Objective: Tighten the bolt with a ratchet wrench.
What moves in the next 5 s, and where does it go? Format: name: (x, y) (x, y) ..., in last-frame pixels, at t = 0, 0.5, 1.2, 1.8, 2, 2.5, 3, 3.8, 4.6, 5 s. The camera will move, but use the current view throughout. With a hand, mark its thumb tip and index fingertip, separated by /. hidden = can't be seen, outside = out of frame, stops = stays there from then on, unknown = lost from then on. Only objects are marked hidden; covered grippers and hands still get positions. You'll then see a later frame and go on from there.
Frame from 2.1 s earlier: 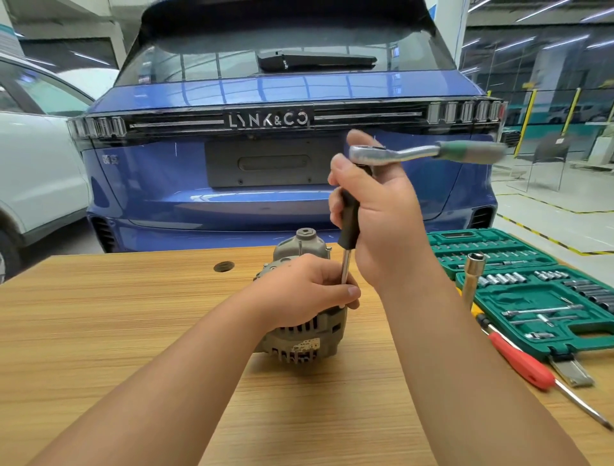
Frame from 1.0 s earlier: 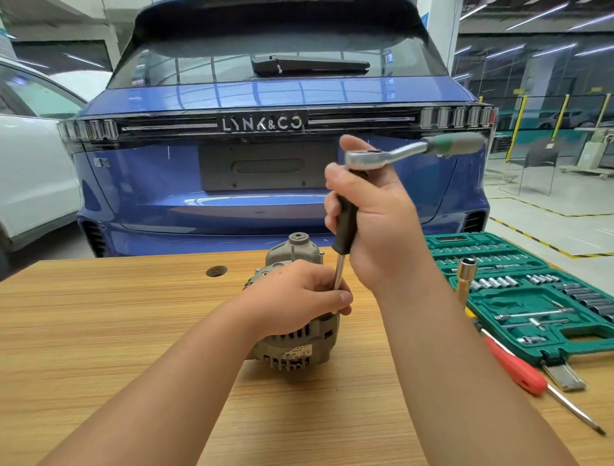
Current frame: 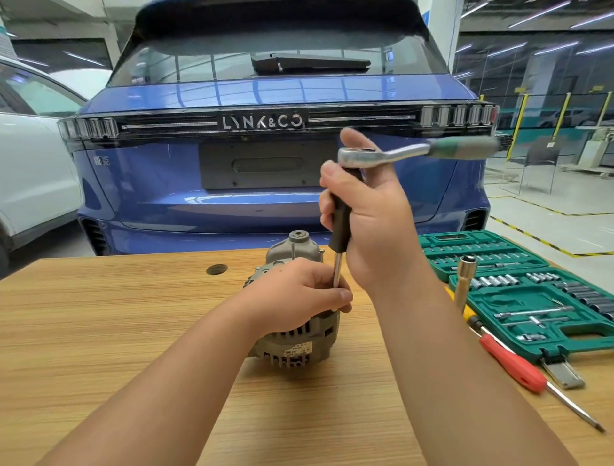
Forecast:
green-handled ratchet wrench with black extension: (382, 157) (323, 193) (393, 157) (312, 161) (381, 160) (304, 171) (382, 158) (359, 152) (324, 182) (405, 160)
right hand: (322, 165)/(332, 140) (350, 169)/(321, 133) (324, 167)/(335, 130) (339, 139)/(338, 144) (334, 160)/(339, 159) (340, 171)/(321, 129) (332, 164)/(343, 148) (351, 146)/(351, 161) (355, 153)/(333, 129) (336, 163)/(349, 126)

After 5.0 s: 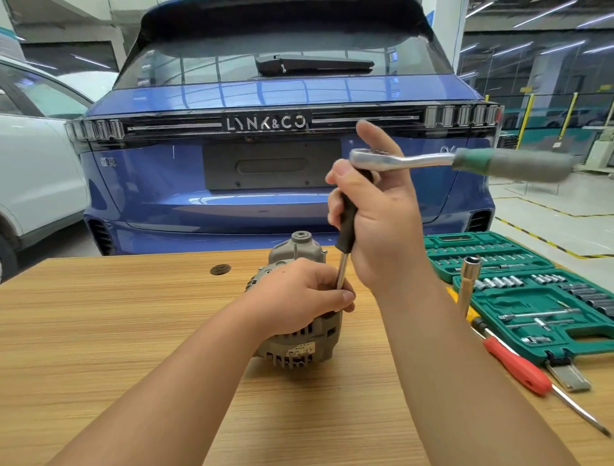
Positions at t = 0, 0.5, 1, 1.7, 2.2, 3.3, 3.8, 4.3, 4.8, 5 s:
green-handled ratchet wrench with black extension: (408, 161) (328, 192) (395, 163) (378, 160) (328, 184) (313, 205) (404, 161) (297, 197) (386, 179) (340, 193)
right hand: (338, 164)/(351, 127) (345, 153)/(333, 129) (312, 173)/(327, 131) (336, 159)/(341, 170) (350, 173)/(334, 129) (343, 153)/(312, 140) (328, 169)/(345, 127) (330, 154)/(312, 140) (317, 174)/(328, 131) (340, 179)/(334, 134)

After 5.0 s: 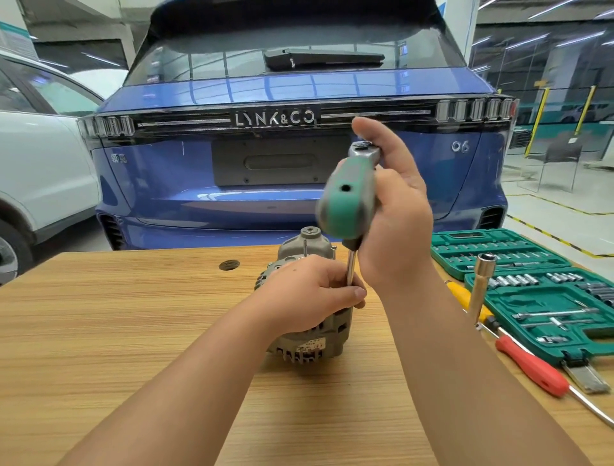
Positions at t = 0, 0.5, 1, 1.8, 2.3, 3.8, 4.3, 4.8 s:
green-handled ratchet wrench with black extension: (353, 187) (403, 154) (370, 185) (334, 169) (386, 151) (385, 177) (411, 153) (356, 177)
right hand: (353, 172)/(347, 126) (348, 154)/(354, 155) (371, 164)/(347, 128) (339, 172)/(345, 125) (354, 150)/(361, 165) (377, 164)/(356, 128) (351, 155)/(363, 143) (374, 157)/(355, 121)

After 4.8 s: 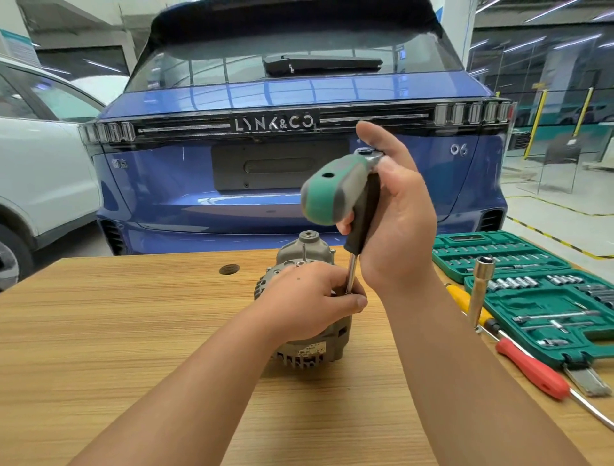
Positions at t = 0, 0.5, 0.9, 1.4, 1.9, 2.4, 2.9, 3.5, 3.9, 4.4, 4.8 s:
green-handled ratchet wrench with black extension: (353, 183) (387, 157) (409, 188) (388, 158) (364, 192) (395, 158) (383, 183) (416, 178) (353, 193) (391, 157) (395, 192)
right hand: (371, 163)/(352, 128) (338, 168)/(347, 143) (333, 170)/(349, 121) (347, 156)/(356, 169) (356, 177)/(348, 125) (346, 162)/(354, 144) (365, 168)/(342, 142) (343, 169)/(357, 126) (378, 154)/(348, 129) (338, 169)/(351, 139) (351, 179)/(347, 135)

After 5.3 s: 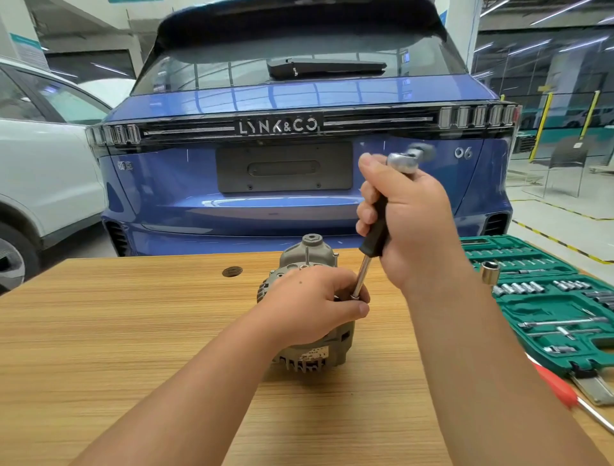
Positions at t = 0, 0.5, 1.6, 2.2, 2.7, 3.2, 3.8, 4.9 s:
green-handled ratchet wrench with black extension: (402, 162) (397, 195) (342, 178) (388, 162) (395, 160) (401, 205) (345, 203) (455, 182)
left hand: (369, 302)/(368, 305) (367, 303)/(368, 305) (366, 282)/(366, 305) (368, 290)/(367, 308) stops
right hand: (360, 160)/(366, 166) (366, 168)/(349, 126) (376, 155)/(351, 141) (351, 171)/(357, 160) (339, 179)/(360, 155) (359, 171)/(332, 145) (359, 153)/(348, 144) (346, 172)/(360, 142)

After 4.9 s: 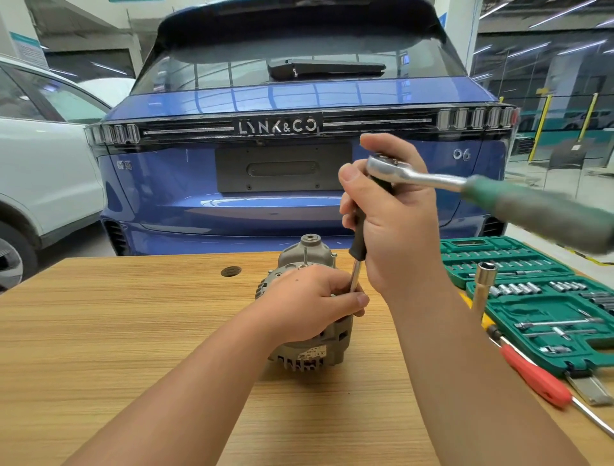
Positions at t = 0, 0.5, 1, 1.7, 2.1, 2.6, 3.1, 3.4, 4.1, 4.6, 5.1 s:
green-handled ratchet wrench with black extension: (451, 184) (410, 200) (375, 214) (388, 165) (432, 182) (408, 203) (427, 187) (401, 197) (434, 166) (373, 208) (424, 162)
left hand: (365, 292)/(362, 312) (363, 292)/(365, 307) (366, 293)/(369, 300) (367, 294)/(363, 309) stops

